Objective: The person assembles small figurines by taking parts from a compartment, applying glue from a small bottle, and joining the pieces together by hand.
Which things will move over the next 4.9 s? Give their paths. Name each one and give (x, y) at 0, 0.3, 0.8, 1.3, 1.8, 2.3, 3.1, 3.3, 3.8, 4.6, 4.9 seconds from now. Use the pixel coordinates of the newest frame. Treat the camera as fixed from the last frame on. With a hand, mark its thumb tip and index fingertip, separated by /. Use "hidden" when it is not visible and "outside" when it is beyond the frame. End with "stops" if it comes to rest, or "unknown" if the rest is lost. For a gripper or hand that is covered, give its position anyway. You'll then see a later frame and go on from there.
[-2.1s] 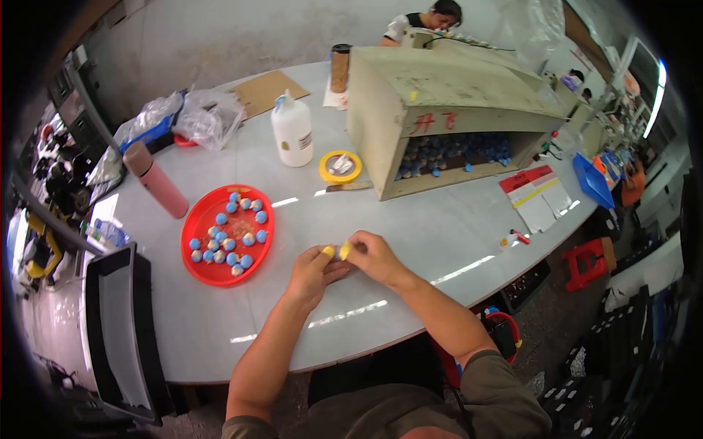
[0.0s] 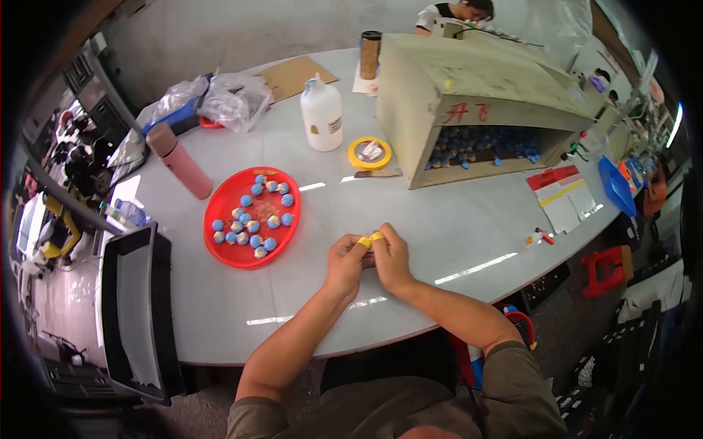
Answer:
small blue and white figurine: hidden hidden (362, 228) (364, 238) (364, 239) (361, 235) (364, 238) (363, 238) (360, 237) (276, 207) (263, 211)
left hand: (366, 237)/(370, 239) (367, 237)/(371, 238) (356, 227)/(356, 224) (356, 240)/(358, 233) (357, 244)/(358, 238) (355, 236)/(356, 232) (359, 241)/(359, 234) (359, 240)/(359, 234) (355, 232)/(358, 230) (272, 209)/(284, 198) (258, 218)/(272, 199)
right hand: (379, 236)/(382, 244) (378, 235)/(383, 245) (371, 227)/(368, 225) (371, 238)/(367, 233) (372, 240)/(368, 237) (368, 235)/(364, 231) (372, 240)/(368, 235) (372, 239)/(368, 233) (370, 236)/(364, 232) (427, 190)/(427, 181) (468, 161)/(478, 152)

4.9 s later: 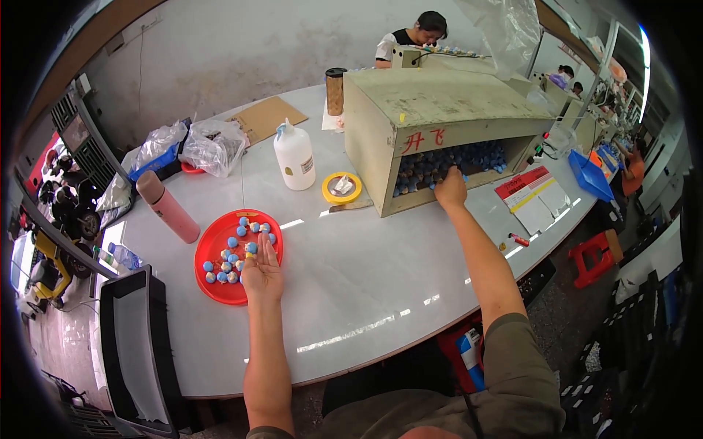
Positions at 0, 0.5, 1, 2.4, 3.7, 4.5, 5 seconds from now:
small blue and white figurine: hidden (427, 203) (359, 268) (359, 284) stops
small white glue bottle: (503, 246) (503, 246) (503, 246) (393, 276) (387, 292) (390, 292) (398, 283)
left hand: (248, 255)/(259, 237) (308, 247)/(311, 240) (368, 273)/(360, 258) (362, 284)/(363, 277) stops
right hand: (440, 181)/(450, 171) (431, 202)/(428, 198) (370, 267)/(361, 262) (384, 281)/(383, 269) (378, 293)/(382, 283) (379, 292)/(384, 282) (389, 284)/(395, 274)

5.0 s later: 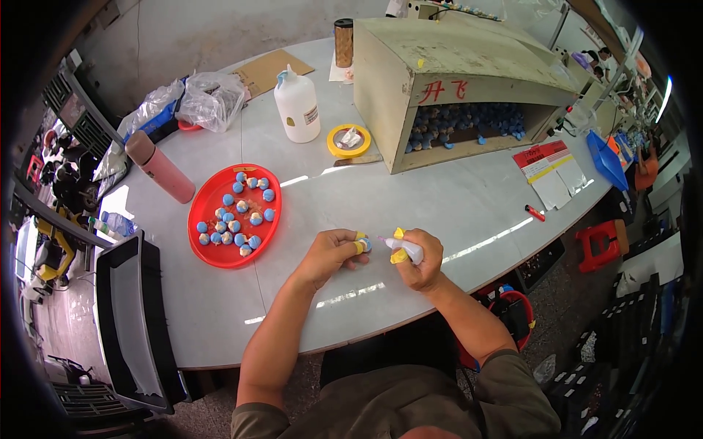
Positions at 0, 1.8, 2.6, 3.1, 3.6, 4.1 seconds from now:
small blue and white figurine: (365, 245) (347, 219) (350, 220) (357, 225) stops
small white glue bottle: (408, 249) (525, 221) stops
left hand: (363, 244)/(367, 242) (348, 221)/(344, 217) (343, 222)/(345, 217) (352, 226)/(353, 220) (354, 229)/(356, 223) (356, 230)/(357, 225)
right hand: (396, 249)/(403, 238) (375, 207)/(368, 201) (362, 222)/(355, 209) (368, 227)/(364, 215) stops

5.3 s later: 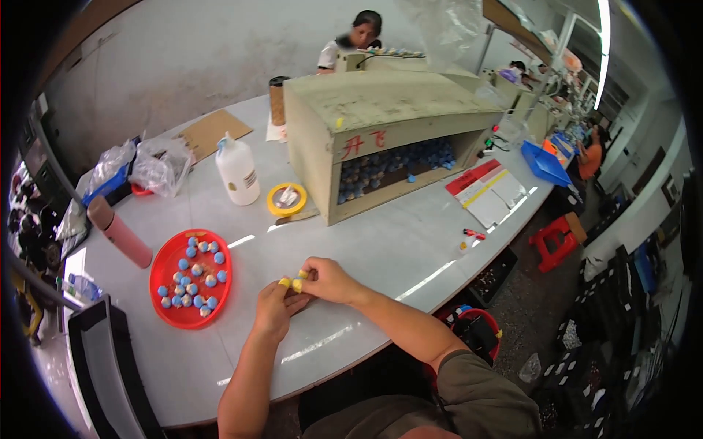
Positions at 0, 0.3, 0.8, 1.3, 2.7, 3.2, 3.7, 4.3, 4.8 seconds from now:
small blue and white figurine: (293, 284) hidden hidden hidden hidden hidden hidden (279, 269) (297, 277)
left hand: (288, 279)/(298, 280) (286, 277)/(291, 279) (288, 278)/(293, 281) (288, 278)/(293, 282) (286, 278)/(291, 282) (285, 278)/(291, 282) (287, 278)/(292, 282) (278, 272)/(275, 268) (294, 278)/(296, 274)
right hand: (299, 282)/(304, 278) (296, 274)/(303, 278) (300, 273)/(305, 278) (300, 274)/(305, 279) (300, 273)/(304, 278) (300, 275)/(304, 279) (301, 273)/(305, 278) (286, 273)/(285, 271) (304, 272)/(302, 272)

